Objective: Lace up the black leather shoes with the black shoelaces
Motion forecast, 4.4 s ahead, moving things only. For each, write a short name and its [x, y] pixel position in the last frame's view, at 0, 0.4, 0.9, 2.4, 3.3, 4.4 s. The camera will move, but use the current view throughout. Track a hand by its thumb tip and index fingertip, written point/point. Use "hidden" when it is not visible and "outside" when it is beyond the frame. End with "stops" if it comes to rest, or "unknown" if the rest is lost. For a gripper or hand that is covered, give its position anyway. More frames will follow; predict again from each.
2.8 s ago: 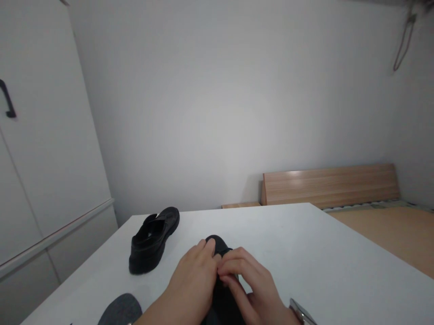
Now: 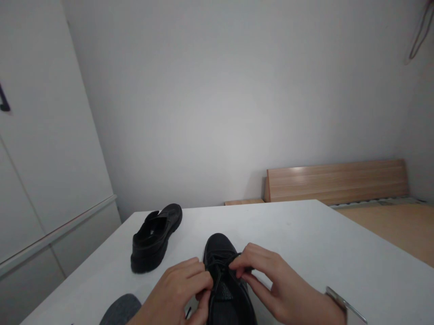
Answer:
black leather shoe: [227, 283] [227, 285] [226, 285] [226, 283] [227, 287] [229, 294]
left hand: [201, 285]/[210, 302] [204, 281]/[213, 298] [203, 278]/[209, 296] [213, 289]/[224, 258] [213, 277]/[222, 281] [238, 307]/[238, 314]
right hand: [246, 276]/[232, 278] [244, 280]/[228, 286] [247, 275]/[234, 282] [237, 295]/[220, 278] [249, 285]/[230, 282] [230, 306]/[225, 302]

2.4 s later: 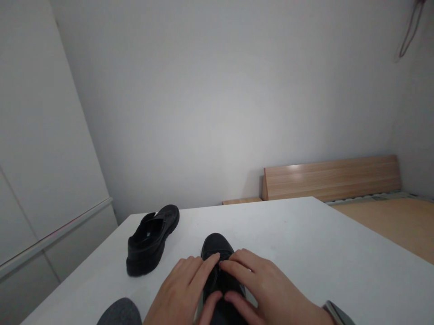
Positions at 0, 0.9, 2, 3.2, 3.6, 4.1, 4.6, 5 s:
black leather shoe: [221, 283] [223, 287] [223, 294] stops
black shoelace: [218, 267] [223, 266] [219, 265] [218, 264] [221, 265] [222, 271] [221, 283] [223, 271]
left hand: [209, 289]/[220, 258] [208, 277]/[218, 280] [232, 307]/[233, 313] [211, 288]/[224, 283] [204, 267]/[204, 271] [209, 274]/[206, 283] [221, 291]/[221, 285] [212, 271]/[215, 281]
right hand: [233, 295]/[215, 278] [245, 284]/[226, 282] [224, 306]/[218, 302] [222, 278]/[218, 284] [237, 249]/[237, 258] [231, 260]/[234, 272] [224, 288]/[219, 288] [233, 256]/[230, 258]

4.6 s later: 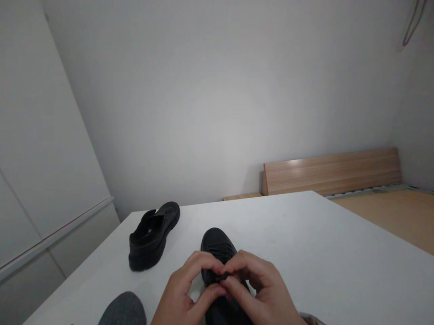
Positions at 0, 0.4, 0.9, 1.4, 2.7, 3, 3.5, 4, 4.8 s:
black shoelace: [221, 275] [223, 264] [220, 261] [221, 267] [215, 277] [219, 279] [218, 262] [221, 269] [225, 262]
left hand: [221, 283]/[221, 277] [212, 264]/[215, 274] [222, 282]/[230, 292] [214, 271]/[220, 276] [216, 277]/[207, 285] [211, 280]/[211, 299] [210, 278]/[216, 298] [213, 274]/[221, 273] [215, 276]/[229, 267]
right hand: [224, 280]/[218, 281] [232, 249]/[230, 252] [225, 292]/[215, 293] [227, 270]/[220, 266] [229, 275]/[220, 284] [229, 277]/[220, 279] [226, 267]/[216, 272] [232, 274]/[224, 277] [236, 260]/[230, 261]

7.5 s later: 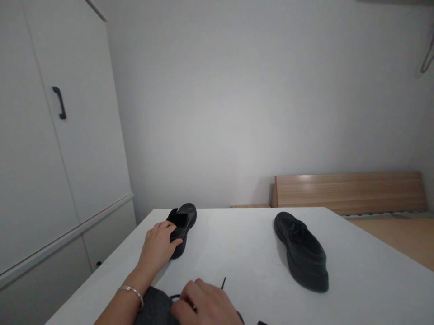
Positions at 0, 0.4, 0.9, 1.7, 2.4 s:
black leather shoe: [181, 228] [179, 227] [204, 217] [252, 273] [244, 289]
gray felt insole: [158, 308] [203, 283] [257, 238] [247, 234] [272, 250]
left hand: [177, 238]/[178, 232] [176, 230]/[176, 229] [209, 234]/[209, 233] outside/[279, 315] [232, 267]/[232, 241]
right hand: [170, 302]/[175, 306] [213, 278]/[197, 275] [259, 228]/[256, 227] [249, 235]/[248, 237] [268, 251]/[270, 233]

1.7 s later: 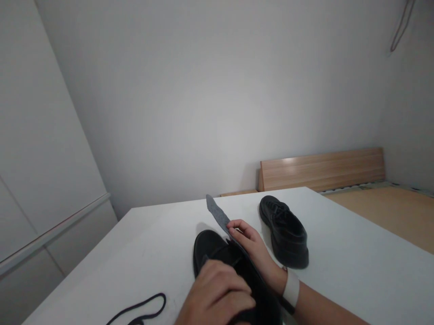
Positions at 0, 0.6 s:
black leather shoe: [231, 271] [225, 285]
gray felt insole: [227, 226] [255, 241]
left hand: outside/[260, 311] [212, 264]/[213, 235]
right hand: [229, 226]/[230, 228] [248, 243]/[251, 222]

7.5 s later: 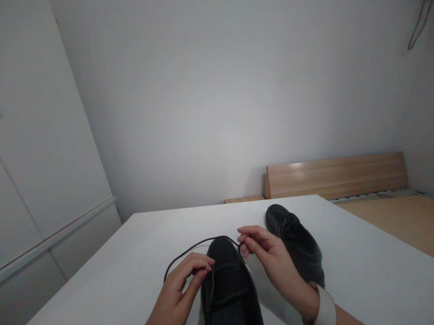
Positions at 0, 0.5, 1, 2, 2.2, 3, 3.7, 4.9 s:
black leather shoe: [229, 285] [229, 285] [226, 293] stops
left hand: [207, 269]/[213, 275] [202, 272]/[209, 273] [197, 275]/[204, 282] [196, 283]/[211, 277] [195, 281]/[208, 276] [201, 283]/[210, 273] [199, 283]/[209, 275] [198, 281]/[200, 291]
right hand: [241, 238]/[236, 233] [238, 248]/[234, 249] [237, 254]/[236, 259] [232, 260]/[229, 263] [236, 258]/[236, 261] [244, 265]/[242, 276] [234, 264]/[241, 271] [242, 270]/[230, 269]

